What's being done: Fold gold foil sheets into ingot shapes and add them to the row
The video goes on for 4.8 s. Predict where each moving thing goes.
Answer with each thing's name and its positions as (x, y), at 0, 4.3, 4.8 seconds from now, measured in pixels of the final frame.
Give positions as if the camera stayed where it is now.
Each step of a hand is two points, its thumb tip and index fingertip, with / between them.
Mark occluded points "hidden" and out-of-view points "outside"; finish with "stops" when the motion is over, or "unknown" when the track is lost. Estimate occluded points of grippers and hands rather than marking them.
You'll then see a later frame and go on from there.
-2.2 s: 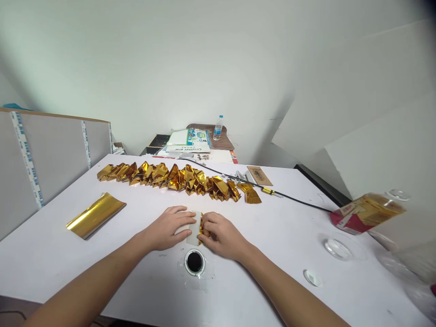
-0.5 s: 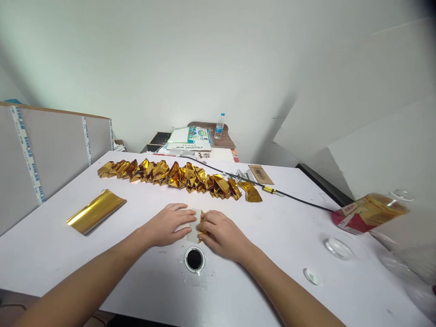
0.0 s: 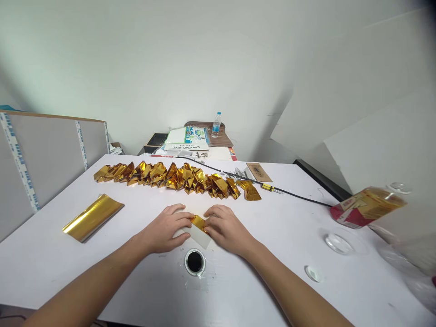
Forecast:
right hand: (205, 226)/(203, 229) (197, 240)/(194, 232) (198, 234)/(199, 237)

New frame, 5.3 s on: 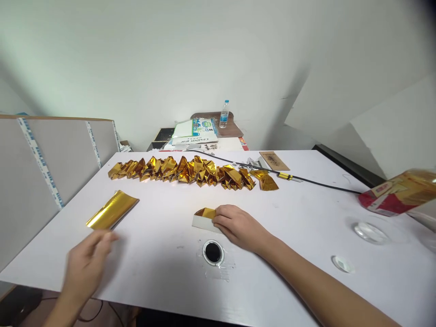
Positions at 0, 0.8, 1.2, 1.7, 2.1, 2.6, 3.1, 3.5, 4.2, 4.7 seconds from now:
small folded gold foil sheet: (207, 219) (207, 211) (210, 210) stops
left hand: (108, 237)/(115, 240) (205, 222)/(205, 212) (204, 218)/(201, 219) (201, 214)/(197, 217) (201, 214)/(199, 217) (202, 213)/(199, 216) (202, 213)/(197, 216) (199, 215)/(208, 218) (201, 220)/(206, 222) (196, 221)/(199, 224)
right hand: (217, 221)/(215, 226) (216, 220)/(213, 216) (218, 222)/(218, 221) (220, 215)/(223, 218) (219, 215)/(223, 218) (220, 214)/(222, 218) (219, 214)/(223, 218) (222, 215)/(211, 215) (226, 222)/(212, 220) (228, 223)/(223, 224)

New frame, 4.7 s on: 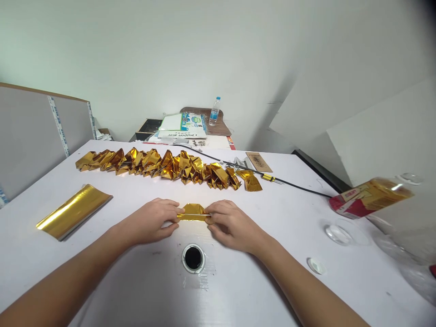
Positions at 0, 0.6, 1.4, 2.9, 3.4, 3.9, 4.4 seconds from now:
left hand: (176, 224)/(180, 226) (179, 225)/(184, 224) (186, 234)/(194, 221) (184, 226)/(188, 226) (187, 222)/(185, 226) (187, 230)/(196, 233) (186, 233)/(196, 237)
right hand: (211, 226)/(206, 227) (211, 221)/(203, 223) (200, 241)/(192, 220) (203, 220)/(200, 215) (192, 231)/(188, 224) (200, 227)/(196, 229) (199, 226)/(198, 230)

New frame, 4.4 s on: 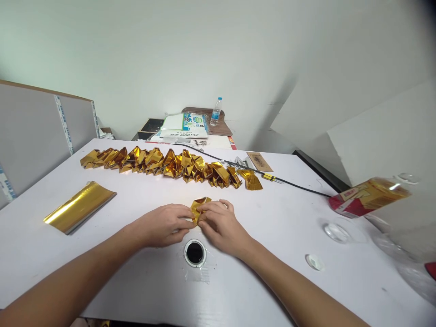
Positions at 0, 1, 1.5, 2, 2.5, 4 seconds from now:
left hand: (188, 229)/(198, 232) (188, 235)/(198, 234) (192, 241)/(194, 235) (192, 239)/(199, 232) (191, 237)/(197, 233) (186, 229)/(195, 232)
right hand: (201, 222)/(200, 226) (202, 222)/(203, 225) (203, 221)/(201, 222) (207, 222)/(196, 225) (211, 227)/(195, 227) (207, 229)/(197, 227)

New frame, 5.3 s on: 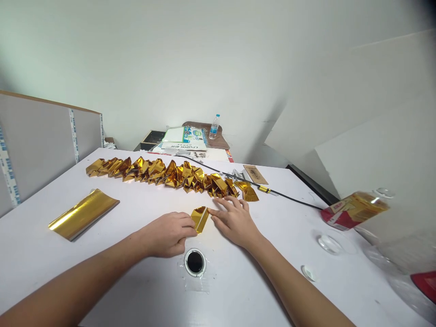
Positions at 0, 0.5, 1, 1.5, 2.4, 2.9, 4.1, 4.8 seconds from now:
small folded gold foil sheet: (200, 219) (194, 223) stops
left hand: (184, 239)/(195, 242) (183, 226)/(180, 225) (179, 229)/(188, 233) (184, 233)/(199, 232) (187, 235)/(194, 238) (189, 234)/(195, 240) (182, 223)/(189, 226) (186, 229)/(195, 230)
right hand: (214, 216)/(208, 211) (204, 237)/(206, 241) (205, 237)/(202, 238) (201, 252)/(196, 248) (200, 255)/(199, 248) (195, 261)/(194, 244) (196, 260)/(197, 247) (196, 259)/(197, 246)

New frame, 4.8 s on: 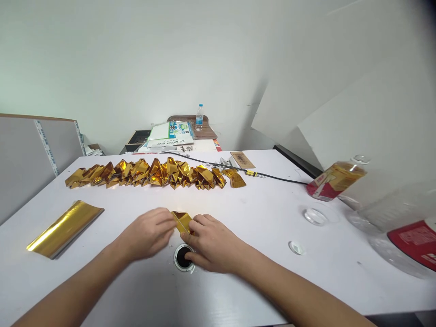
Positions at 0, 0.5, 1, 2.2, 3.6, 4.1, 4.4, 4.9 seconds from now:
left hand: (171, 228)/(180, 227) (170, 227)/(177, 229) (167, 220)/(170, 221) (178, 231)/(184, 233) (180, 233)/(180, 236) (176, 232)/(185, 222) (177, 231)/(186, 220) (180, 235)/(194, 232)
right hand: (184, 256)/(186, 242) (190, 264)/(185, 248) (189, 250)/(192, 246) (186, 233)/(189, 234) (192, 238)/(185, 239) (192, 240)/(186, 240) (191, 239)/(184, 239) (200, 214)/(198, 215)

